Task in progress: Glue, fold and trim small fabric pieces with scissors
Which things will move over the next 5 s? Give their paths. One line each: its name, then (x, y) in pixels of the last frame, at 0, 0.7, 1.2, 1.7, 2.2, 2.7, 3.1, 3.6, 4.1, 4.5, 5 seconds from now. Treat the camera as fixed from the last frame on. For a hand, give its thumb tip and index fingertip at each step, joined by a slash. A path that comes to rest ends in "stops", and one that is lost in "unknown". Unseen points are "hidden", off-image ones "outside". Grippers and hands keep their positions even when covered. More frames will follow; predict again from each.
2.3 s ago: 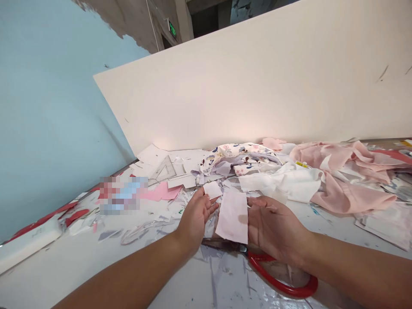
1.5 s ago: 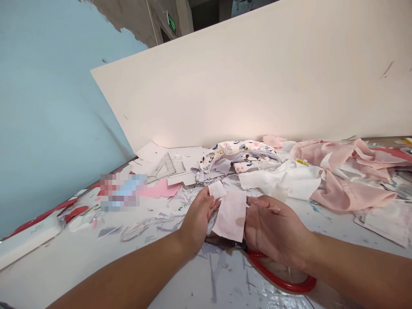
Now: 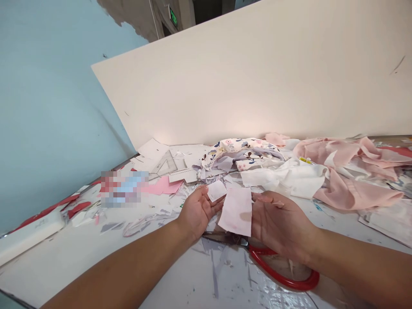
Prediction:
pale pink fabric rectangle: (237, 210) (234, 213) (231, 214) (232, 214) (234, 212) (236, 214) (245, 227) (246, 237) (246, 238) (245, 242) (245, 244)
small whitish fabric square: (216, 191) (214, 191) (216, 192) (221, 193) (226, 195) (232, 199) (231, 210) (232, 219) (230, 219) (231, 218) hidden
left hand: (210, 187)/(216, 183) (208, 188)/(215, 181) (214, 191)/(222, 182) (224, 199)/(226, 180) unknown
right hand: (253, 197)/(226, 184) (252, 203)/(225, 183) (247, 205)/(224, 182) (246, 204)/(224, 182) (245, 208)/(225, 190) (247, 198)/(224, 190) (243, 202)/(224, 195) (239, 209)/(223, 201) (240, 215)/(230, 204) (238, 229)/(227, 212) (230, 228)/(228, 217)

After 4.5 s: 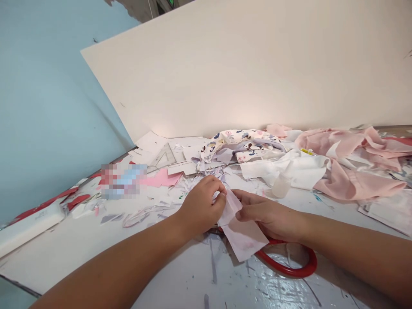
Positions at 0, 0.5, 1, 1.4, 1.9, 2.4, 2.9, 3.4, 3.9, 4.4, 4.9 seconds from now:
pale pink fabric rectangle: (243, 232) (244, 234) (244, 233) (243, 226) (241, 206) (237, 193) (237, 193) (235, 189) (235, 186) (235, 183) (238, 183)
left hand: (221, 194)/(225, 198) (219, 196)/(224, 199) (219, 195)/(224, 198) (218, 182)/(223, 181) (225, 192)/(220, 182) (229, 189)/(220, 185) (231, 195)/(221, 187) (230, 192)/(220, 184) (233, 197)/(219, 182) stops
right hand: (237, 219)/(226, 203) (229, 219)/(227, 208) (232, 219)/(225, 205) (235, 217)/(224, 200) (240, 195)/(237, 188) (238, 190)/(246, 175) (237, 191)/(245, 176) (237, 190)/(244, 177) (237, 193)/(243, 178) (236, 195)/(243, 175) (237, 193)/(247, 172)

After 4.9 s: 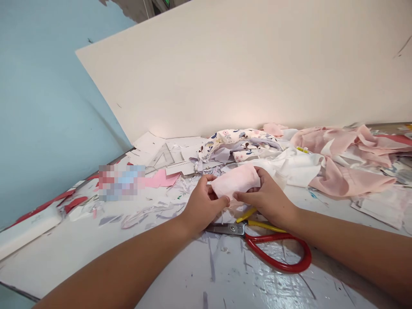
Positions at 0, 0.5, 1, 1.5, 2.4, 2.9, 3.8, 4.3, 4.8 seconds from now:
pale pink fabric rectangle: (235, 182) (236, 182) (236, 185) (235, 186) (221, 179) (213, 186) (207, 185) (209, 197) (209, 198)
red and yellow handled scissors: (257, 235) (257, 235) (257, 235) (257, 235) (257, 235) (253, 234) (269, 204) (267, 187) (271, 184)
left hand: (228, 196)/(218, 181) (227, 196)/(218, 183) (223, 194)/(216, 182) (219, 187)/(214, 184) (209, 176)/(207, 174) (205, 172)/(201, 168) (206, 174)/(197, 170) (209, 183)/(204, 169) (209, 184)/(205, 170)
right hand: (234, 192)/(243, 171) (237, 189)/(246, 170) (236, 185)/(246, 170) (237, 185)/(247, 169) (263, 223)/(257, 219) (282, 239)/(268, 237) (282, 205)/(287, 208) (288, 189)/(280, 186) (301, 182)/(292, 181)

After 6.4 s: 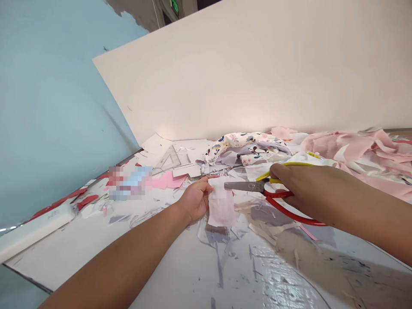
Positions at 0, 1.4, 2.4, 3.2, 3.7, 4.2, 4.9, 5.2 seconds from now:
pale pink fabric rectangle: (221, 205) hidden (224, 213) (220, 216) (212, 189) (209, 186) (215, 189) (218, 189)
red and yellow handled scissors: (272, 190) (275, 196) (276, 195) hidden hidden (255, 217) (247, 207) (256, 214)
right hand: (294, 193)/(284, 190) (304, 196)/(290, 193) (301, 191)/(287, 189) unknown

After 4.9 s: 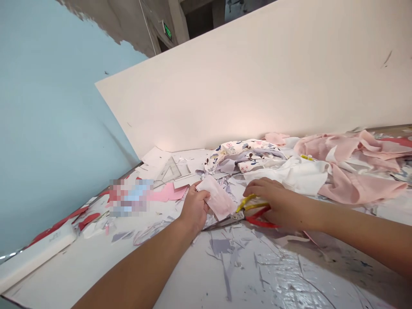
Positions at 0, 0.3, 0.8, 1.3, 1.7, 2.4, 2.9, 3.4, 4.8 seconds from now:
pale pink fabric rectangle: (216, 198) (219, 198) (240, 201) (245, 200) (245, 200) (244, 200) (248, 196) (246, 196) (241, 199)
red and yellow handled scissors: (248, 214) (257, 221) stops
left hand: (210, 196)/(204, 181) (213, 196)/(205, 181) (219, 195)/(217, 191) (226, 202)/(221, 190) (224, 203)/(219, 192) (225, 201)/(218, 189) (231, 202)/(219, 188) (231, 204)/(220, 189) (238, 208)/(223, 186)
right hand: (271, 214)/(247, 204) (248, 215)/(243, 194) (250, 198)/(252, 195) (247, 199)/(254, 190) (244, 199)/(252, 191) (243, 198)/(251, 189) (245, 195)/(253, 187) (246, 195)/(254, 187) (241, 199)/(252, 196)

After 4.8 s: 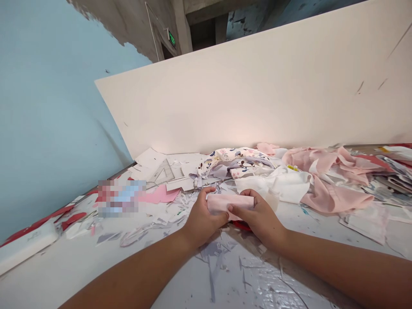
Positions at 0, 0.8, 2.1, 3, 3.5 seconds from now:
pale pink fabric rectangle: (230, 203) (231, 204) (200, 172) (199, 173) (207, 181)
red and yellow handled scissors: (241, 225) (241, 225) (235, 201) (241, 220) (240, 217)
left hand: (227, 211)/(214, 191) (221, 207)/(216, 199) (198, 184)/(194, 183) (197, 184)/(191, 179) (202, 191)/(195, 192)
right hand: (229, 203)/(240, 201) (233, 199)/(242, 195) (241, 208)/(245, 209) (236, 239)/(243, 222) (232, 234)/(238, 215)

